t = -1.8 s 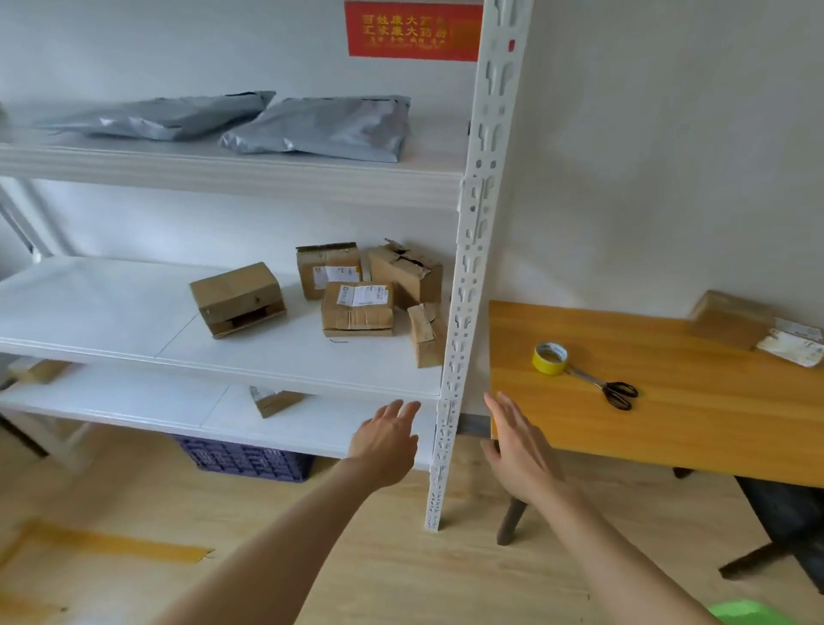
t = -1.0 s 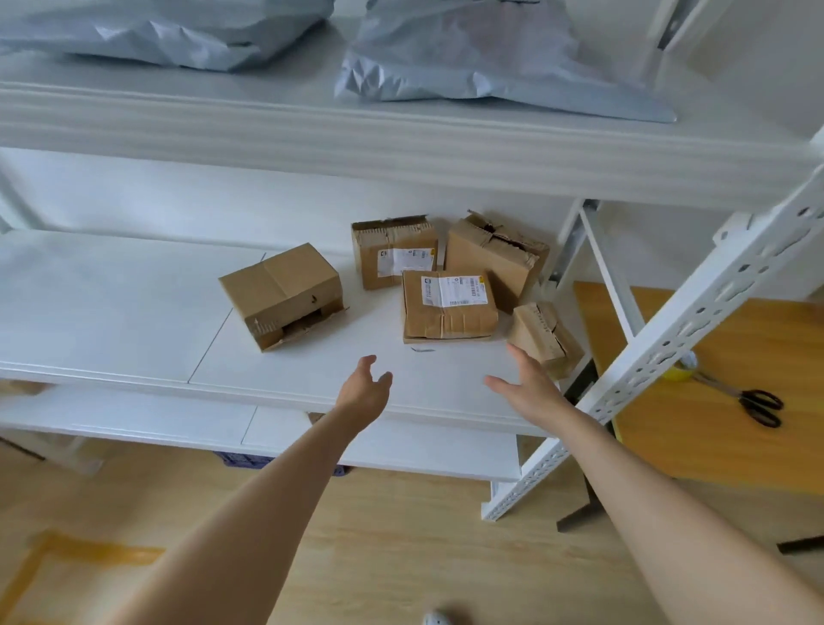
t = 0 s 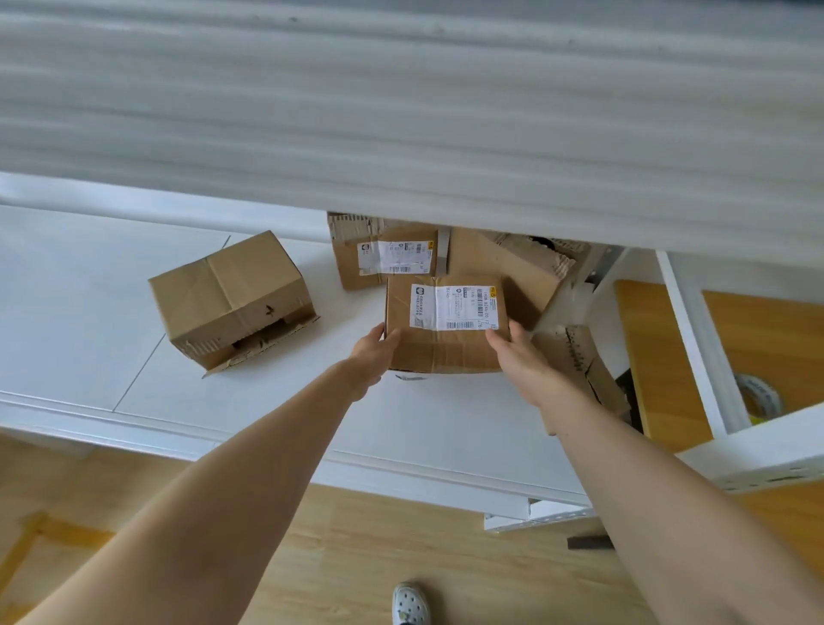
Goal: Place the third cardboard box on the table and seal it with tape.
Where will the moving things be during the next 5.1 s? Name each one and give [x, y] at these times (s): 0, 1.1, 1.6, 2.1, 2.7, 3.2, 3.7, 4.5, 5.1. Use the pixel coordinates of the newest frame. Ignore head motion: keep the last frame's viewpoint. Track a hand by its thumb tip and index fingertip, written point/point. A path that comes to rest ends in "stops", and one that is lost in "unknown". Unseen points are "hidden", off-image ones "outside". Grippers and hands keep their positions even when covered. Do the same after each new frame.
flat cardboard box with white shipping label: [447, 325] outside outside outside outside outside outside outside outside
left hand: [398, 324]/[390, 323] outside outside outside outside outside outside/[808, 388] outside outside
right hand: [490, 323]/[505, 314] outside outside outside outside outside outside outside outside

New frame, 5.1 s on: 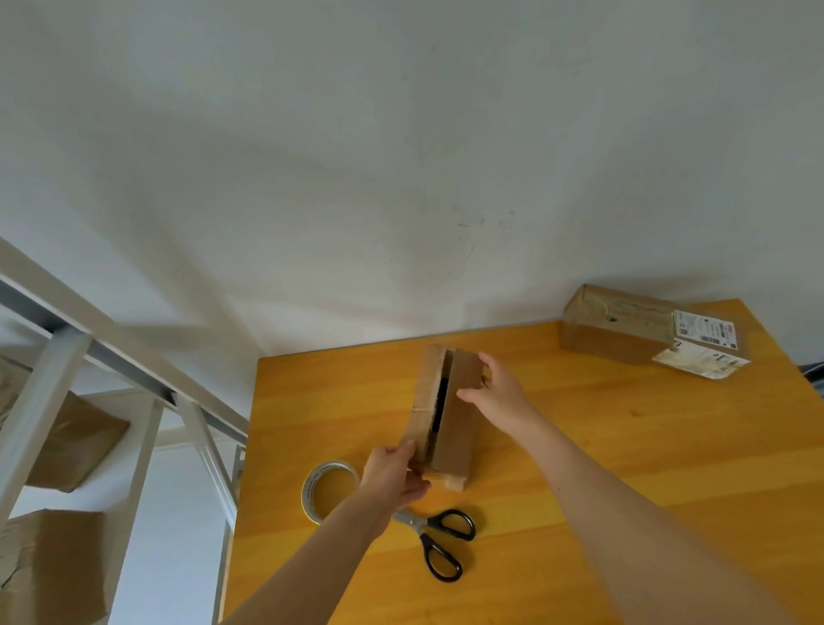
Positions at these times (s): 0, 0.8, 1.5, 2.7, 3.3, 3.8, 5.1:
flat cardboard box with white shipping label: [444, 412] [444, 429] [447, 413] stops
yellow tape roll: [332, 492] [332, 492] [332, 492] [332, 492] [332, 492] [330, 473] [352, 428]
left hand: [414, 440]/[411, 454] [424, 443]/[423, 389] [432, 437]/[420, 390] [402, 445]/[407, 394] [336, 534]/[336, 519] [328, 496]/[329, 483] [340, 447]/[345, 439]
right hand: [455, 387]/[475, 353] [450, 429]/[431, 382] [466, 437]/[460, 392] [478, 445]/[492, 394] [386, 518]/[375, 481] [343, 488]/[357, 449] [369, 417]/[368, 418]

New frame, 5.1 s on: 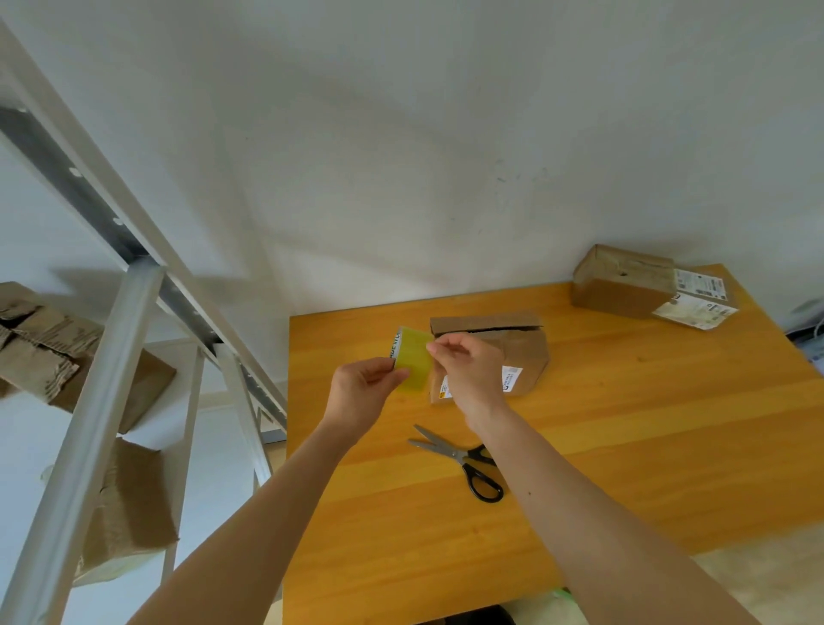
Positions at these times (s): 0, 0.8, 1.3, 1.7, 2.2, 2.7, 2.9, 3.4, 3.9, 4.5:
yellow tape roll: [411, 358] [394, 360] [399, 361] [417, 343] [426, 307] [412, 314] [403, 319] [401, 329] [407, 315] [389, 333]
left hand: [406, 371]/[409, 364] [395, 364]/[401, 362] [391, 348]/[400, 337] [419, 359]/[373, 308] [432, 318]/[430, 324] [379, 326]/[380, 307] [371, 319]/[369, 304] [369, 327]/[367, 310] [378, 310]/[384, 290] [364, 344]/[378, 303]
right hand: [430, 344]/[429, 345] [415, 348]/[441, 323] [418, 328]/[419, 329] [442, 312]/[446, 310] [469, 281]/[468, 281] [510, 297]/[515, 297] [514, 300]/[518, 299] [542, 311]/[545, 313] [555, 306]/[558, 314] [561, 312]/[562, 319]

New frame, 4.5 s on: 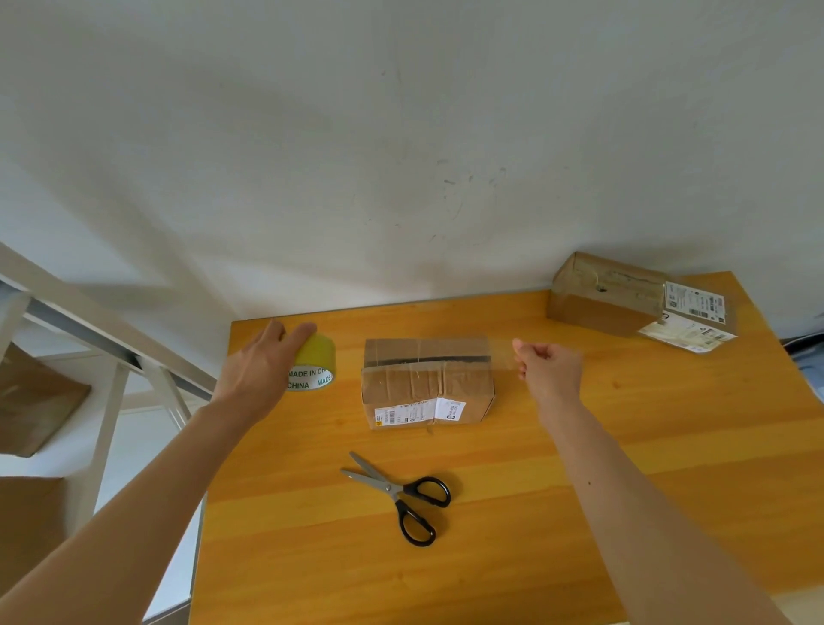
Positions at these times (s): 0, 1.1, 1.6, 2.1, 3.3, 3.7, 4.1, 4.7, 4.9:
flat cardboard box with white shipping label: [427, 381] [427, 381] [427, 381] [427, 381] [417, 378] [410, 378] [413, 372] [407, 368] [404, 369]
yellow tape roll: [308, 362] [313, 372] [318, 375] [320, 379] [316, 381] [313, 385] [316, 397] [314, 404] [318, 406]
left hand: [286, 370]/[304, 323] [295, 382]/[311, 338] [293, 389]/[315, 346] [295, 396]/[316, 355] [299, 387]/[314, 346] [300, 385]/[309, 349] [319, 392]/[315, 365] [341, 386]/[342, 377] [348, 391]/[349, 379]
right hand: [516, 339]/[517, 347] [510, 346]/[510, 354] [506, 356]/[506, 359] [505, 360]/[501, 363] [481, 350]/[490, 337] [421, 368]/[445, 333] [347, 404]/[359, 353] [361, 416]/[362, 366] [365, 420]/[363, 370]

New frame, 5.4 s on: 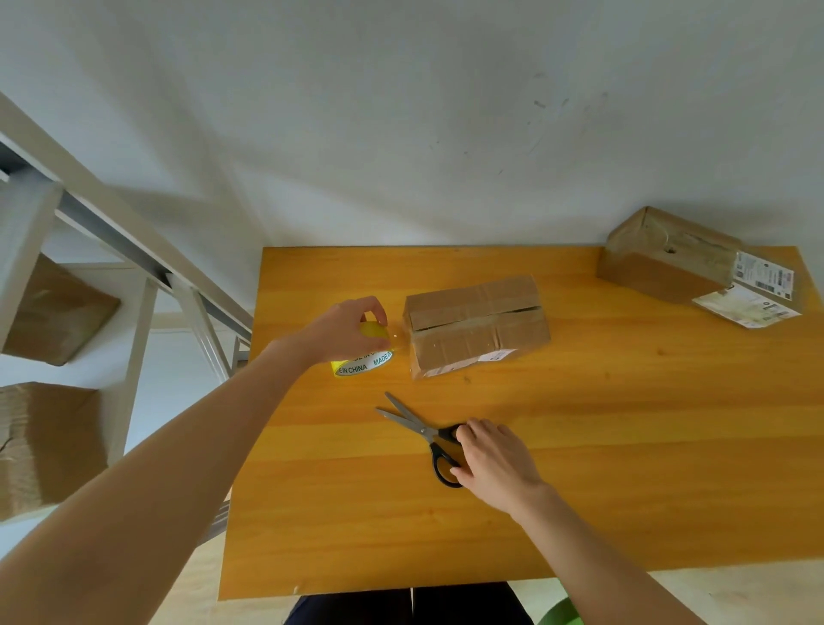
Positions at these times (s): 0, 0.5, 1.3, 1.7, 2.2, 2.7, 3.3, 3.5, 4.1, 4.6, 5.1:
flat cardboard box with white shipping label: [475, 327] [475, 327] [475, 327] [475, 327] [475, 327] [475, 327] [475, 327] [475, 327] [475, 327] [475, 327] [499, 307]
yellow tape roll: [360, 350] [354, 348] [353, 348] [359, 350] [363, 330] [353, 331] [350, 350] [336, 354] [330, 380] stops
black-handled scissors: [433, 436] [440, 445] [418, 410] [415, 371] [420, 372] [426, 372] [429, 374] [435, 395] [440, 417] [440, 425] [443, 429]
left hand: [392, 342]/[387, 324] [386, 341]/[383, 322] [391, 339]/[384, 319] [393, 342]/[387, 323] [383, 344]/[387, 321] [356, 345]/[368, 330] [365, 359]/[369, 325] [368, 361]/[374, 352] [368, 391]/[369, 386] [372, 357]/[372, 348] [450, 321]/[437, 291]
right hand: [446, 460]/[456, 431] [455, 454]/[462, 433] [403, 421]/[410, 446] [397, 372]/[407, 410] [398, 381]/[426, 411] [404, 378]/[428, 408] [402, 376]/[431, 411] [413, 410]/[455, 427] [458, 430]/[465, 413] [462, 433]/[462, 428] [451, 430]/[457, 416]

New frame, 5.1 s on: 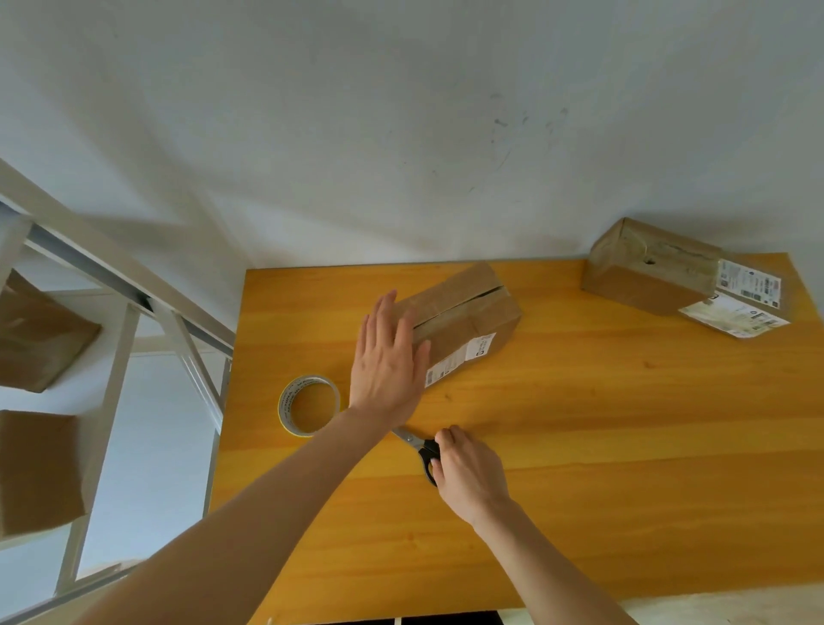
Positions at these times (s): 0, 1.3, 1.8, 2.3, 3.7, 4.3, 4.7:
left hand: [422, 337]/[411, 307] [435, 360]/[412, 306] [433, 334]/[381, 306] [422, 328]/[388, 310] [444, 296]/[431, 311] [397, 285]/[401, 279] [373, 281]/[399, 281]
right hand: [431, 448]/[438, 434] [480, 370]/[487, 329] [469, 331]/[527, 310] [450, 326]/[518, 314] [464, 287]/[471, 303] [494, 281]/[503, 264] [515, 274]/[501, 280]

